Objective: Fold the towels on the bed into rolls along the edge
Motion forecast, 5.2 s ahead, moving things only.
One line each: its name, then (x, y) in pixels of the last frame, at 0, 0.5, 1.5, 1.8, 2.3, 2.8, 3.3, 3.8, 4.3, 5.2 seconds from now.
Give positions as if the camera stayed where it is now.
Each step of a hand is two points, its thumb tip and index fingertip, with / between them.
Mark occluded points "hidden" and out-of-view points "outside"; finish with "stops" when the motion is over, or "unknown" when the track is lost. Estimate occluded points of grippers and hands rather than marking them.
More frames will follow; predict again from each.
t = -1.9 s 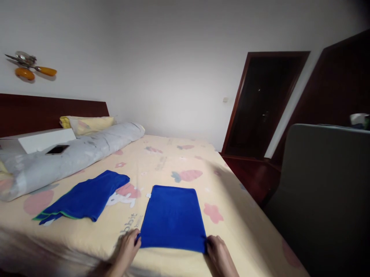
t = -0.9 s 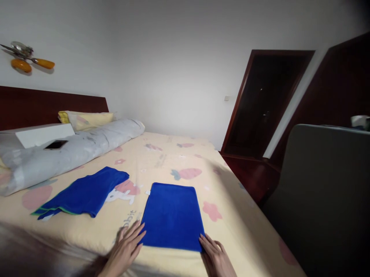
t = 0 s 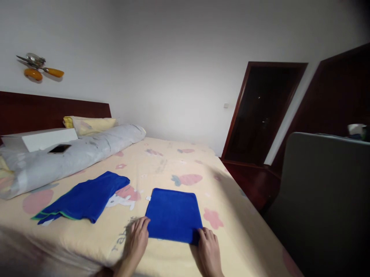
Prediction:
blue towel: (173, 216) (172, 215) (172, 222) (172, 219) (172, 221) (172, 221) (172, 222) (172, 221) (170, 222) (171, 225)
left hand: (145, 229)/(153, 221) (152, 241)/(161, 224) (139, 232)/(146, 224) (158, 242)/(170, 226) (149, 240)/(159, 224) (138, 234)/(147, 226) (140, 225)/(147, 217) (157, 239)/(166, 222) (138, 233)/(149, 223) (168, 239)/(174, 221)
right hand: (195, 238)/(193, 230) (194, 245)/(189, 231) (202, 236)/(198, 230) (190, 239)/(184, 228) (198, 247)/(192, 233) (203, 240)/(199, 236) (202, 229)/(198, 225) (189, 240)/(183, 224) (200, 237)/(195, 229) (179, 236)/(173, 221)

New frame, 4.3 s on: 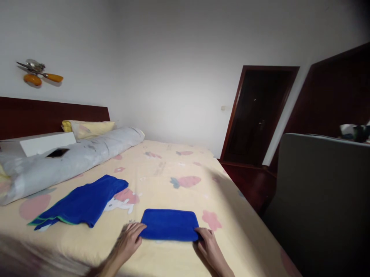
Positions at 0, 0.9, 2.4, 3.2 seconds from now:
blue towel: (169, 225) (170, 228) (172, 223) (243, 215)
left hand: (137, 236)/(148, 227) (167, 243)/(173, 223) (141, 235)/(148, 225) (159, 260)/(162, 245)
right hand: (199, 239)/(193, 231) (178, 239)/(172, 224) (204, 219)/(200, 214) (251, 190)/(246, 186)

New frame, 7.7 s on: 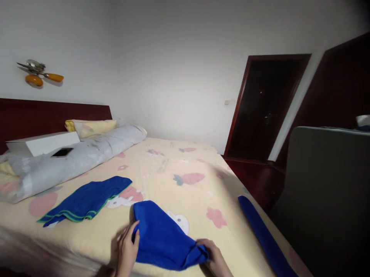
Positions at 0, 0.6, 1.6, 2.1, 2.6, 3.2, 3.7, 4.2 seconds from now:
blue towel: (164, 239) (170, 241) (165, 240) (176, 241) (174, 238) (174, 238) (175, 231) (176, 231)
left hand: (138, 229)/(140, 222) (159, 229)/(159, 235) (138, 225)/(139, 230) (128, 206)/(128, 210) (116, 215)/(118, 209) (127, 217)/(134, 212) (128, 199)/(129, 198) (130, 198)/(131, 201)
right hand: (200, 256)/(198, 247) (159, 225)/(160, 232) (175, 224)/(174, 228) (233, 221)/(231, 227) (239, 226)/(234, 221) (219, 224)/(216, 220) (226, 214)/(225, 210) (225, 218)/(223, 214)

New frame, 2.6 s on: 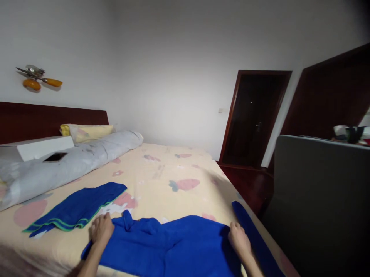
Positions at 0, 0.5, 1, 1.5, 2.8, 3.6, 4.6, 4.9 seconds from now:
blue towel: (169, 246) (168, 246) (170, 239) (171, 239) (170, 231) (171, 234) stops
left hand: (108, 223)/(111, 217) (120, 225)/(128, 220) (122, 206)/(123, 205) (124, 205)/(125, 208) (129, 198)/(128, 194) (97, 239)/(97, 237) (116, 232)/(117, 225) (171, 238)/(176, 223)
right hand: (233, 232)/(228, 227) (214, 230)/(210, 226) (220, 219)/(219, 216) (219, 224)/(217, 219) (217, 214)/(216, 212) (234, 256)/(239, 264) (222, 254)/(220, 248) (178, 239)/(175, 224)

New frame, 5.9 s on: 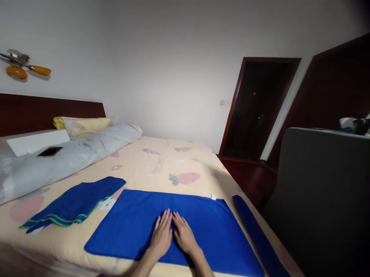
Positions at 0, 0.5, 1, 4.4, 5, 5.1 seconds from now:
blue towel: (172, 227) (172, 227) (172, 227) (176, 216) (179, 203) (178, 200)
left hand: (166, 228)/(170, 212) (147, 200)/(145, 193) (135, 198)/(133, 191) (169, 172)/(168, 170) (151, 162)/(151, 162) (151, 161)/(151, 159)
right hand: (178, 230)/(172, 215) (197, 206)/(199, 199) (212, 205)/(218, 199) unknown

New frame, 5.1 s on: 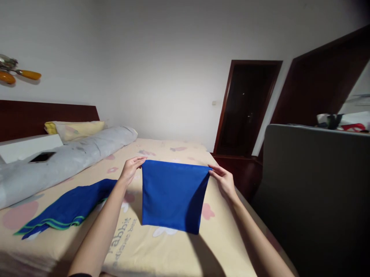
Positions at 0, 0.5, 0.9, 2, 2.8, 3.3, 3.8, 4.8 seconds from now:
blue towel: (173, 195) (173, 194) (172, 194) (170, 179) (170, 212) (170, 219) stops
left hand: (146, 160)/(147, 159) (144, 164)/(145, 161) (142, 164)/(139, 170) (146, 150)/(145, 152) (140, 240)/(140, 236) (139, 243)/(143, 241) (160, 231)/(159, 217) (153, 200)/(154, 193)
right hand: (209, 170)/(208, 165) (206, 167)/(205, 164) (205, 165)/(206, 167) (194, 150)/(197, 154) unknown

